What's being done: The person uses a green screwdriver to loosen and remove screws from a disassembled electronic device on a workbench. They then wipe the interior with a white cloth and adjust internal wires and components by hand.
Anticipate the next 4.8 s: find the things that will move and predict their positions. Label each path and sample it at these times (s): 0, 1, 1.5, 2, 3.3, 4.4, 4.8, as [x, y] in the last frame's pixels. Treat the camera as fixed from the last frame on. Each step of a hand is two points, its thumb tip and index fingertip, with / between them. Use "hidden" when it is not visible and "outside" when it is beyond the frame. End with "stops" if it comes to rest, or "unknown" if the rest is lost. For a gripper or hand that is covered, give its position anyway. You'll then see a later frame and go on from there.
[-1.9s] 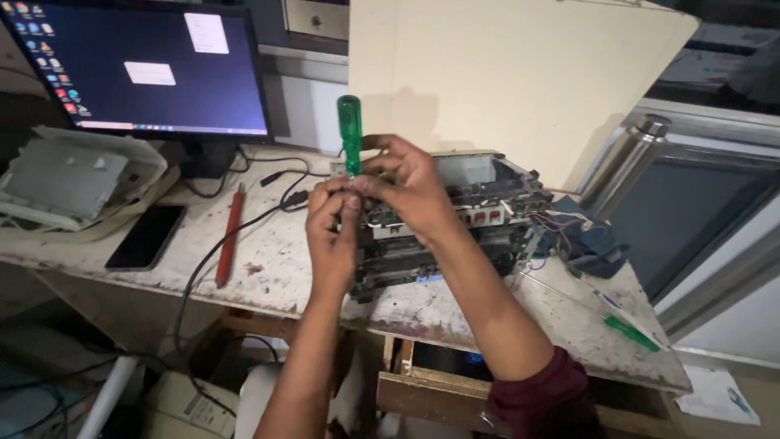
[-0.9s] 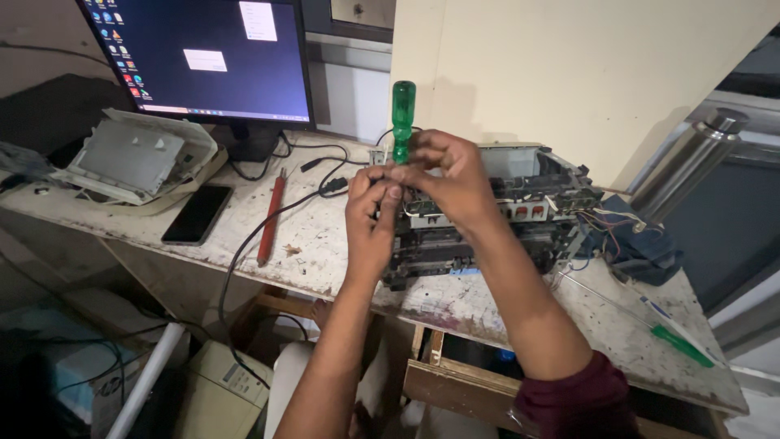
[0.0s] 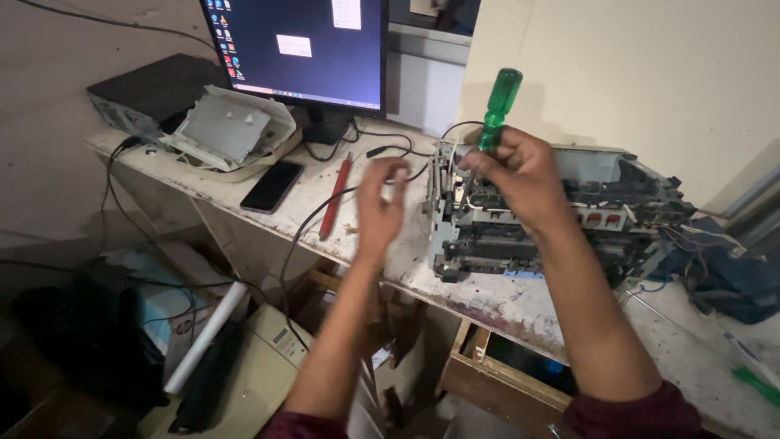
green-handled screwdriver: [487, 139] [623, 92] [594, 105] [568, 110] [531, 114] [496, 76] [492, 78]
left hand: [403, 170]/[407, 164] [329, 174]/[322, 167] [464, 151]/[467, 142] [461, 159]/[465, 144] [472, 169]/[467, 152] [459, 150]/[471, 152] [458, 149]/[470, 153]
right hand: [471, 157]/[469, 137] [588, 97]/[711, 40] [574, 104]/[760, 55] [547, 117]/[711, 47] [518, 121]/[554, 68] [487, 101]/[480, 96] [483, 106]/[478, 101]

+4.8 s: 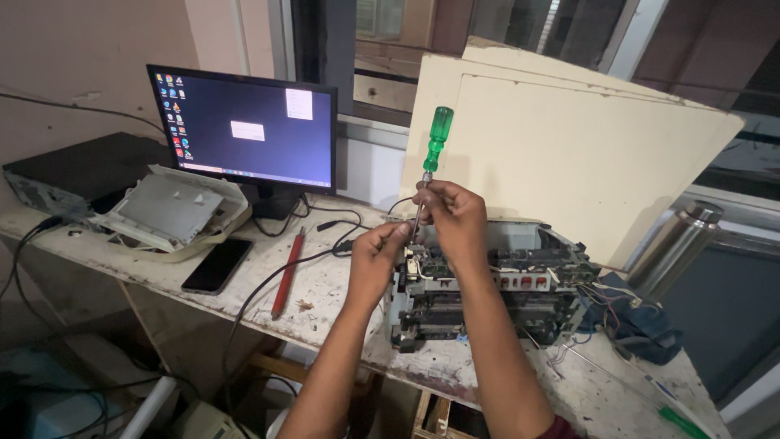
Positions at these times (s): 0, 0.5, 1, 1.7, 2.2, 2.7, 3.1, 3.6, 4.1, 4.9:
green-handled screwdriver: [429, 171] [425, 171] [424, 172] [427, 172] [417, 174] [416, 173] [413, 171] [436, 179] [425, 172] [416, 173]
right hand: [423, 192]/[419, 188] [417, 194]/[418, 191] [420, 193]/[416, 191] [422, 198]/[416, 193] [412, 204]/[412, 198] [417, 203]/[412, 200] [417, 195]/[410, 191] [419, 183]/[439, 168] [421, 178]/[423, 155] [420, 179]/[415, 164]

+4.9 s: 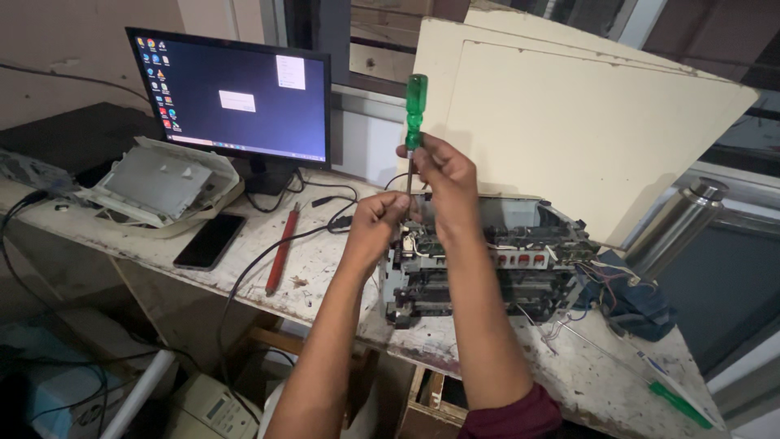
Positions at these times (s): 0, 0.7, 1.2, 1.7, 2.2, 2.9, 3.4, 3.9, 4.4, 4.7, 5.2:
right hand: [415, 152]/[411, 135] [411, 153]/[412, 131] [406, 156]/[422, 133] [413, 154]/[397, 149] [405, 155]/[396, 158] [399, 160]/[399, 152] [410, 159]/[400, 154] [403, 160]/[405, 158] [409, 156]/[395, 150] [407, 157]/[394, 153] [408, 159]/[399, 157]

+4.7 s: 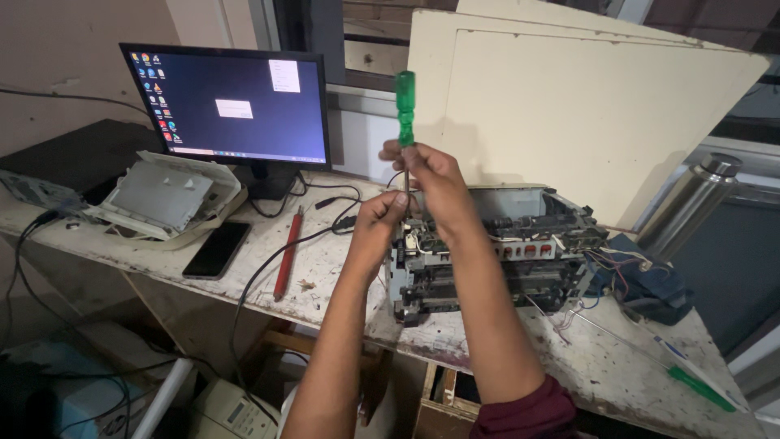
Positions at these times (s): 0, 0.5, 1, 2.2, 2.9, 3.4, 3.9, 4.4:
green-handled screwdriver: [406, 141] [410, 142] [408, 140] [309, 174] [312, 243] [306, 245] stops
white and blue toothbrush: [687, 363] [687, 363] [687, 363] [687, 363] [687, 363] [688, 320] [689, 285] [590, 308]
left hand: [404, 195]/[416, 213] [404, 195]/[415, 214] [405, 195]/[414, 216] [289, 223]/[301, 231] [275, 278]/[270, 286] [274, 270]/[260, 286] [278, 275]/[274, 274] [373, 255]/[357, 231]
right hand: [405, 151]/[392, 148] [406, 153]/[397, 152] [408, 150]/[391, 146] [482, 130]/[506, 92] [715, 287]/[717, 291] [638, 330]/[648, 326] [696, 303]/[695, 299] [599, 321]/[609, 304]

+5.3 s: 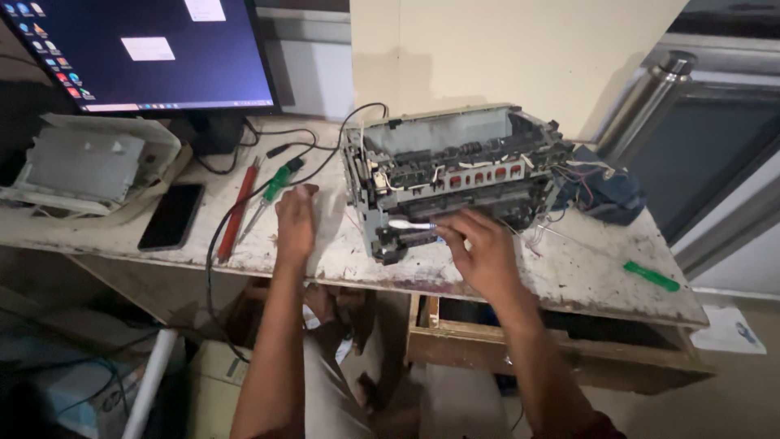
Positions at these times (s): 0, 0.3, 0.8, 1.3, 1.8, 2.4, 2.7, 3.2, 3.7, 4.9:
white and blue toothbrush: [429, 227] [434, 231] [443, 260] [437, 263] [419, 248] [384, 305] [384, 281] [374, 280] [381, 280] [385, 318]
left hand: [303, 191]/[315, 193] [301, 191]/[315, 195] [300, 189]/[317, 195] [304, 191]/[320, 199] [303, 192]/[321, 198] [299, 191]/[318, 196] [299, 189]/[318, 194] [301, 190]/[319, 196] [300, 191]/[318, 195] [360, 255]/[361, 252]
right hand: [445, 232]/[442, 223] [449, 237]/[445, 233] [458, 263]/[451, 257] [459, 273]/[450, 262] [444, 263]/[434, 250] [405, 341]/[392, 313] [390, 322]/[386, 284] [387, 321]/[378, 286] [385, 322]/[381, 286] [399, 359]/[386, 317]

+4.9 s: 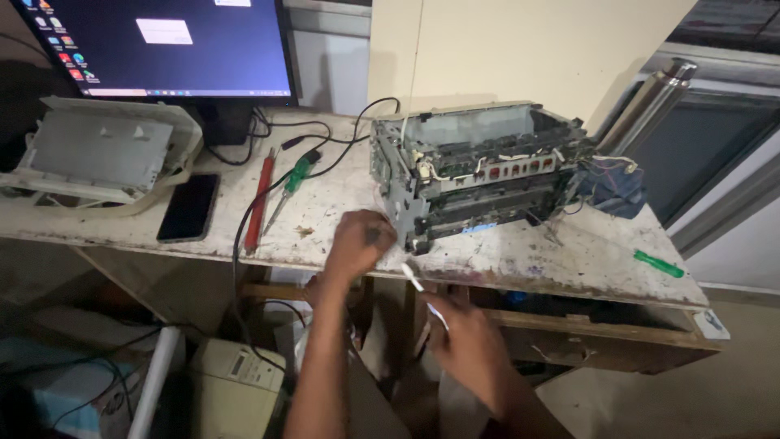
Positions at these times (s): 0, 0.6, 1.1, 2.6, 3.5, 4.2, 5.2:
white and blue toothbrush: [423, 293] [411, 260] [414, 276] [422, 273] [500, 228] [513, 227] [496, 229]
left hand: [390, 234]/[389, 231] [391, 217]/[389, 220] [386, 217]/[389, 222] [384, 217]/[387, 219] [377, 209]/[381, 213] [369, 195]/[372, 209] [415, 231]/[373, 172]
right hand: [436, 332]/[420, 293] [425, 309]/[418, 290] [419, 316]/[413, 294] [425, 320]/[427, 306] [519, 245]/[507, 229] [523, 238]/[522, 226] [513, 241]/[505, 235]

